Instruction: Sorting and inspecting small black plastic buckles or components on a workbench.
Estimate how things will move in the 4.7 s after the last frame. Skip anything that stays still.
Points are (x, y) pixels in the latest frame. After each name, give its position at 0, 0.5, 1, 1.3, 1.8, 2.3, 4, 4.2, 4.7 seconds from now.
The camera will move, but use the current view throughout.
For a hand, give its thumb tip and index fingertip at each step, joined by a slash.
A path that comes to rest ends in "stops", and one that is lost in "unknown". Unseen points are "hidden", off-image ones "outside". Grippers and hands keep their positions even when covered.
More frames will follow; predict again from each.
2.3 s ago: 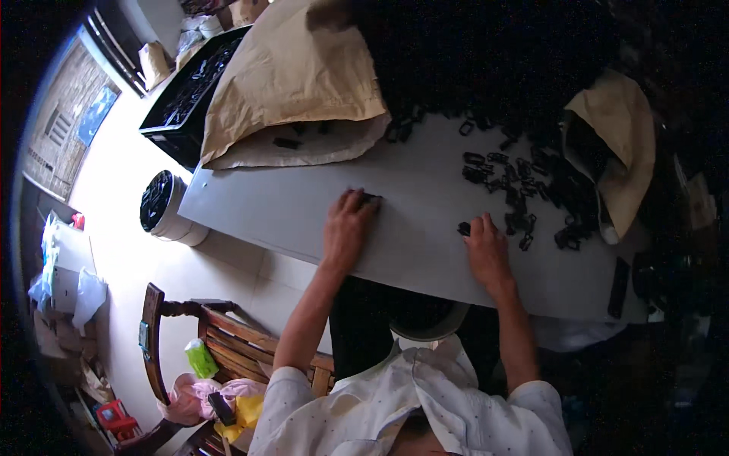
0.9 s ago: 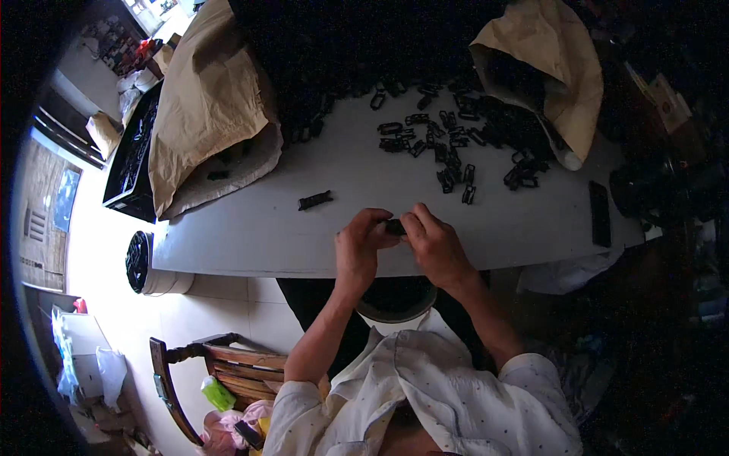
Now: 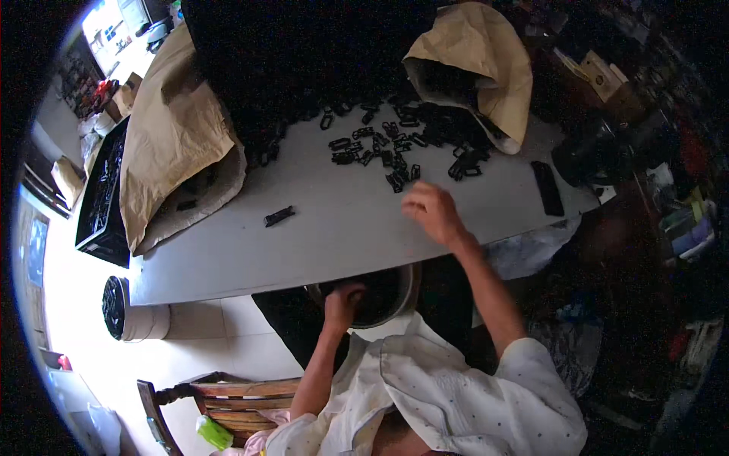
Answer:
small black plastic buckle: hidden (388, 186) (382, 184) (373, 191) (370, 197) (349, 200) (372, 193) stops
left hand: (361, 299)/(363, 289) (379, 212)/(376, 197) (379, 200)/(375, 193) (371, 207)/(368, 207) (362, 206)/(364, 207) (354, 194)/(356, 197) (401, 216)/(407, 194) (412, 216)/(419, 202) (403, 202)/(408, 189)
right hand: (401, 216)/(404, 210) (394, 192)/(397, 191) (383, 200)/(387, 196) (379, 216)/(380, 194) (377, 217)/(377, 201) (396, 199)/(401, 187) (419, 208)/(412, 199) (424, 209)/(416, 199) (442, 176)/(431, 167)

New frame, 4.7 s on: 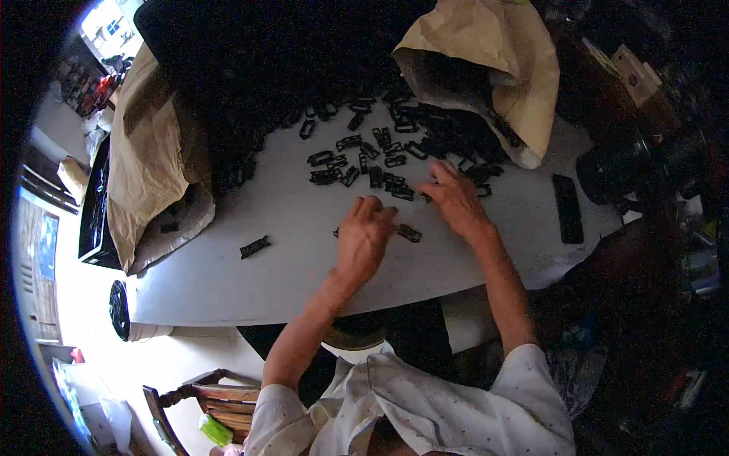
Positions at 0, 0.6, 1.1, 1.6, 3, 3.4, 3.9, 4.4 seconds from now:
small black plastic buckle: hidden hidden (407, 191) (422, 175) (429, 217) stops
left hand: (388, 229)/(394, 214) (361, 218)/(370, 207) (402, 196)/(402, 185) (398, 179)/(392, 166) (359, 200)/(367, 185) (305, 242)/(309, 231) (340, 221)/(345, 211) (369, 179)/(365, 177)
right hand: (438, 193)/(425, 183) (415, 193)/(410, 178) (413, 203)/(407, 186) (421, 179)/(419, 165) (438, 172)/(435, 161) (406, 172)/(399, 161) (411, 168)/(401, 160) (415, 169)/(409, 163)

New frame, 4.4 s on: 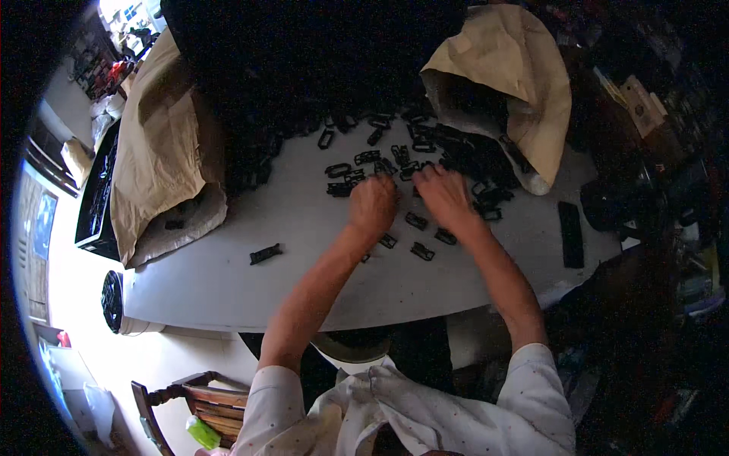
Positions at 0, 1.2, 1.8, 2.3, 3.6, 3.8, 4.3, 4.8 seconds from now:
small black plastic buckle: (387, 241) (387, 241) (387, 241) (387, 241) (387, 241) (387, 241) (368, 249) hidden
small black plastic buckle: hidden (379, 214) (328, 215) (334, 222) stops
small black plastic buckle: hidden hidden hidden hidden (447, 262) (413, 294) hidden hidden
left hand: (384, 195)/(381, 193) (377, 222)/(369, 199) (334, 216)/(329, 208) (310, 230)/(312, 220) (394, 295)/(397, 284) (409, 301)/(408, 299) (294, 285)/(293, 274) (256, 265)/(248, 247)
right hand: (429, 189)/(423, 182) (391, 210)/(388, 205) (398, 190)/(392, 186) (378, 197)/(371, 193) (458, 263)/(452, 250) (410, 298)/(407, 277) (364, 253)/(375, 237) (363, 248)/(373, 235)

